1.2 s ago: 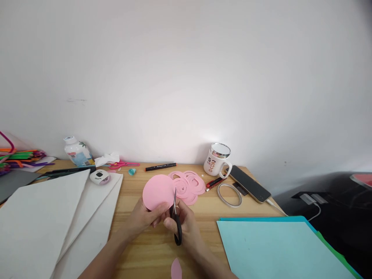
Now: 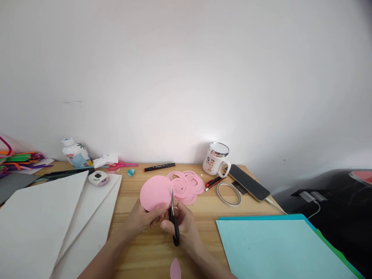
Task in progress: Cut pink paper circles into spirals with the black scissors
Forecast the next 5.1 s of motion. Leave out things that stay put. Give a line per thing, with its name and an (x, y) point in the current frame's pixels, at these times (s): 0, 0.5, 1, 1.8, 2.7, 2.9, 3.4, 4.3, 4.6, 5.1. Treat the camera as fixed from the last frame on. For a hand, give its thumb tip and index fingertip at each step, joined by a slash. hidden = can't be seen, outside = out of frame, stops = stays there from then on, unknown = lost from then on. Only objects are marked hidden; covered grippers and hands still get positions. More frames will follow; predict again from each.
left hand: (166, 204)/(163, 214) (166, 204)/(163, 209) (163, 199)/(155, 216) (167, 207)/(161, 218) (162, 201)/(155, 216) (161, 198)/(155, 215) (166, 204)/(158, 215) (161, 199)/(152, 215) (163, 195)/(156, 213) (165, 201)/(159, 211)
right hand: (160, 227)/(167, 214) (162, 223)/(168, 213) (162, 220)/(167, 214) (165, 223)/(168, 213) (163, 219)/(168, 214) (161, 222)/(166, 216) (161, 225)/(167, 213) (164, 218)/(168, 213) (161, 220)/(166, 216) (160, 225)/(169, 213)

